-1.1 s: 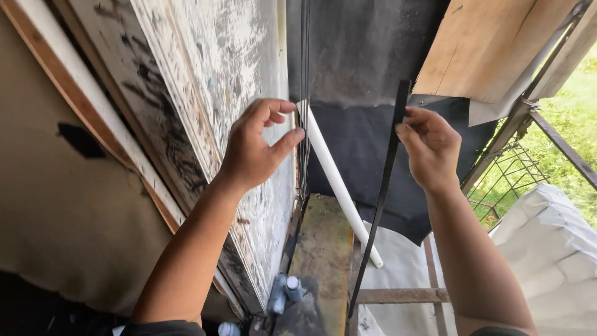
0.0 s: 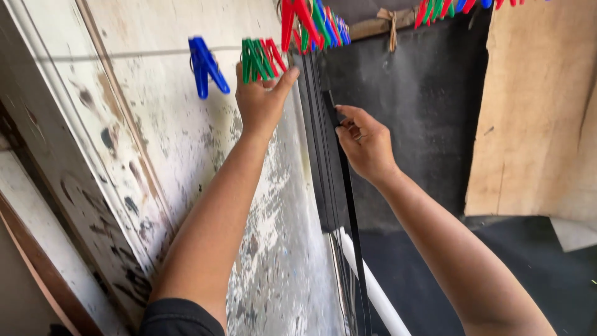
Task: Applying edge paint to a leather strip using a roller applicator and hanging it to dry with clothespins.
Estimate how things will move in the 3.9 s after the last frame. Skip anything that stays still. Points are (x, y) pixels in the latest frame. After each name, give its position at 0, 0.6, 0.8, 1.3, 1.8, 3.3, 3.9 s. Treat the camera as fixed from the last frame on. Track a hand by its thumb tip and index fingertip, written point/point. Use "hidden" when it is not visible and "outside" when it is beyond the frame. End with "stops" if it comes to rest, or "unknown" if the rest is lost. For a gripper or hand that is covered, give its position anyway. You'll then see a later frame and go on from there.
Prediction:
long black leather strip: (353, 217) (354, 188) (355, 187) (348, 186) (331, 192) (323, 195) hidden
small red clothespin: (274, 56) (284, 54) (286, 54) (287, 56) (278, 44) (278, 44) hidden
left hand: (293, 71)/(267, 62) (268, 60)/(274, 44) (272, 57)/(278, 46) (275, 59)/(280, 45) (271, 54)/(271, 16) (264, 74)/(262, 28) (274, 143)/(269, 113)
right hand: (341, 128)/(339, 109) (338, 93)/(326, 79) (340, 87)/(326, 74) (326, 85)/(312, 72) (307, 95)/(293, 77) (306, 104)/(304, 84) (399, 334)/outside

